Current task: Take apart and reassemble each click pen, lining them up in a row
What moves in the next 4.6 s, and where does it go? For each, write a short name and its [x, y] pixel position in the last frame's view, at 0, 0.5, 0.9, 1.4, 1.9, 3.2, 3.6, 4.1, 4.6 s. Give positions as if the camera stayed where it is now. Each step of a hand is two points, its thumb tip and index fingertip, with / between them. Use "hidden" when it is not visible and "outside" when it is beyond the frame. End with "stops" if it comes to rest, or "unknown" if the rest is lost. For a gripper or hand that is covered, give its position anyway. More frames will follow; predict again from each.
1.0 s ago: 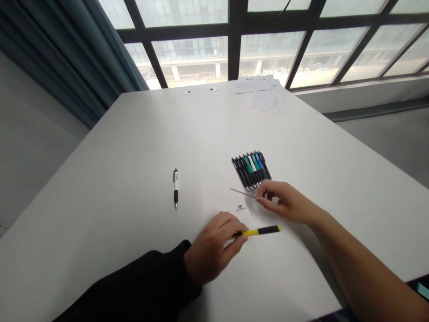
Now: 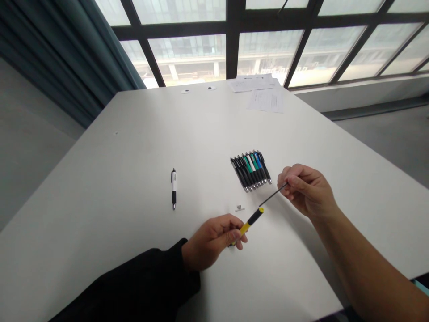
yellow click pen with black grip: [247, 226] [247, 224] [247, 223] [238, 214] [235, 212] [240, 218] [240, 219] [239, 216] [234, 212]
small metal spring: [240, 210] [240, 210] [240, 210] [248, 201] [257, 190] [270, 199] [269, 202] hidden hidden
left hand: [244, 232]/[244, 236] [244, 231]/[243, 234] [245, 230]/[244, 233] [237, 219]/[238, 223] [230, 216]/[234, 219] [232, 222]/[238, 226] [234, 223]/[238, 227] [233, 220]/[238, 225] [230, 217]/[234, 221]
right hand: [290, 178]/[292, 185] [288, 181]/[291, 185] [266, 208]/[262, 199] [252, 207]/[252, 203] [260, 198]/[264, 206] [270, 191]/[281, 206] [271, 192]/[283, 208] [263, 203]/[262, 203] [242, 211]/[237, 215]

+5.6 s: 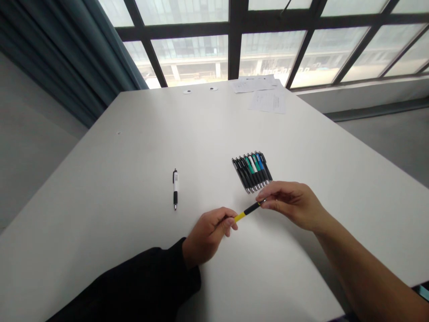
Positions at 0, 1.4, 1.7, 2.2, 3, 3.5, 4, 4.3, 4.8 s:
yellow click pen with black grip: [239, 216] [238, 213] [233, 203] [234, 207] [231, 195] [236, 177] [234, 173] stops
white click pen with black grip: [176, 189] [176, 189] [176, 189] [176, 189] [176, 189] [176, 189] [174, 186] [219, 199] [222, 198]
silver cone pen tip: [262, 202] hidden hidden [236, 242] hidden hidden hidden hidden hidden
left hand: [233, 219]/[237, 227] [232, 217]/[233, 214] [228, 198]/[219, 179] [232, 201]/[231, 179] [229, 189]/[221, 171] [222, 194]/[219, 184] [176, 195]/[172, 195] [204, 208]/[208, 204] [200, 208]/[198, 202]
right hand: [261, 206]/[259, 201] [253, 203]/[273, 217] [238, 229]/[254, 239] [230, 220]/[235, 239] [234, 220]/[245, 228] [243, 196]/[250, 204] [242, 194]/[252, 205] [246, 193]/[245, 185] [247, 199]/[248, 195]

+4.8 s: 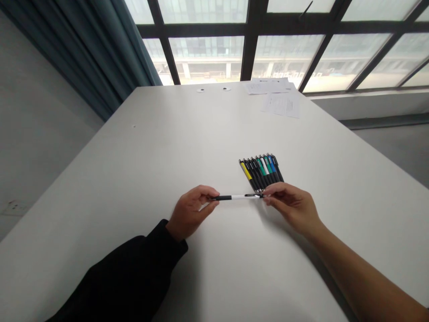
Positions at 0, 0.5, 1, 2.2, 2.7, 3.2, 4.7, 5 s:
white click pen with black grip: [237, 197] [239, 196] [242, 203] [224, 211] [224, 207] [229, 203] [221, 203] [221, 204]
left hand: [218, 203]/[217, 198] [218, 199]/[216, 200] [223, 204]/[218, 223] [242, 200]/[233, 228] [243, 197]/[237, 231] [250, 212]/[249, 207] [244, 198]/[235, 208] [244, 199]/[234, 210]
right hand: [265, 199]/[265, 195] [268, 197]/[271, 193] [271, 193]/[272, 193] [252, 216]/[253, 218] [257, 215]/[253, 219] [260, 222]/[252, 225] [252, 212]/[247, 203] [251, 213]/[247, 212]

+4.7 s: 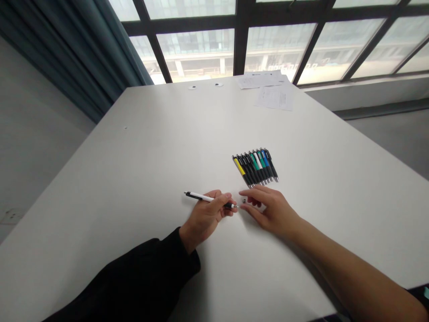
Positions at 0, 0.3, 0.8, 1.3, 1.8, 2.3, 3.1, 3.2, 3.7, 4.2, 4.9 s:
white click pen with black grip: [210, 199] [210, 201] [198, 198] [201, 199] [196, 196] [205, 203] [241, 221] [243, 222] [244, 221] [238, 215] [240, 220]
thin ink refill: hidden hidden [229, 199] [234, 200] [250, 200] [246, 207] [246, 207] [246, 207] [245, 207] [271, 189] [279, 192]
left hand: [233, 194]/[226, 204] [232, 194]/[225, 206] [225, 195]/[210, 205] [229, 196]/[214, 206] [222, 187]/[210, 200] [233, 198]/[228, 210] [230, 222]/[227, 217] [206, 201]/[198, 212] [244, 229]/[243, 219] [237, 220]/[237, 225] [237, 224]/[238, 232]
right hand: [243, 207]/[238, 199] [242, 208]/[237, 207] [255, 206]/[255, 209] [249, 208]/[248, 199] [268, 201]/[269, 204] [257, 216]/[257, 205] [266, 217]/[267, 216] [277, 195]/[282, 199] [258, 207]/[257, 208] [291, 191]/[289, 187] [298, 182]/[295, 182]

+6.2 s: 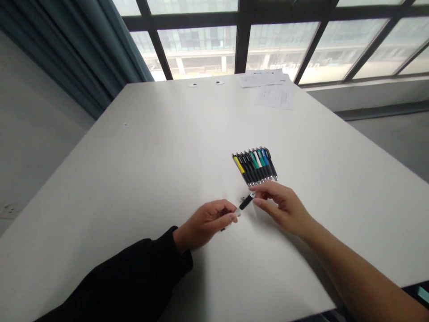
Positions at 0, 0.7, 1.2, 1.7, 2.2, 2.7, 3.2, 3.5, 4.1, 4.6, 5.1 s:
silver cone pen tip: [242, 199] [242, 199] [242, 199] [242, 199] [242, 199] [242, 199] [256, 195] [262, 195] [260, 201] [261, 200] [261, 204]
left hand: [237, 217]/[236, 221] [236, 223]/[233, 229] stops
right hand: [254, 203]/[249, 192] [273, 200]/[271, 197] [272, 200]/[271, 199] [271, 201]/[270, 200] [270, 201]/[269, 201] [262, 218]/[251, 195] [255, 199]/[250, 198] [264, 200]/[261, 193] [264, 204]/[259, 200] [264, 204]/[260, 200] [262, 207]/[258, 205]

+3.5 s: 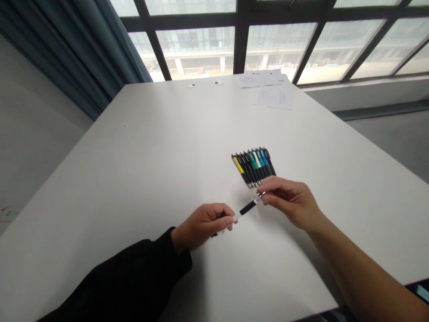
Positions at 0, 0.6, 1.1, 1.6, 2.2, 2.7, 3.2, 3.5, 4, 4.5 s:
silver cone pen tip: [261, 194] [260, 200] [260, 200] [261, 203] hidden hidden [262, 201] [265, 198] [262, 202] [262, 209]
left hand: [235, 219]/[233, 227] [237, 220]/[235, 226] [236, 221]/[235, 227] [236, 222]/[235, 227] [234, 222]/[234, 231] [234, 219]/[235, 229] [233, 213]/[233, 225] [232, 210]/[235, 220] [235, 213]/[236, 223] [235, 217]/[233, 228]
right hand: [264, 200]/[260, 193] [263, 203]/[258, 200] [264, 204]/[260, 199] [261, 206]/[257, 205] [257, 211]/[266, 218] [258, 210]/[263, 219] [258, 210]/[261, 204] [263, 207]/[265, 199] [259, 207]/[257, 203] [258, 210]/[262, 215]

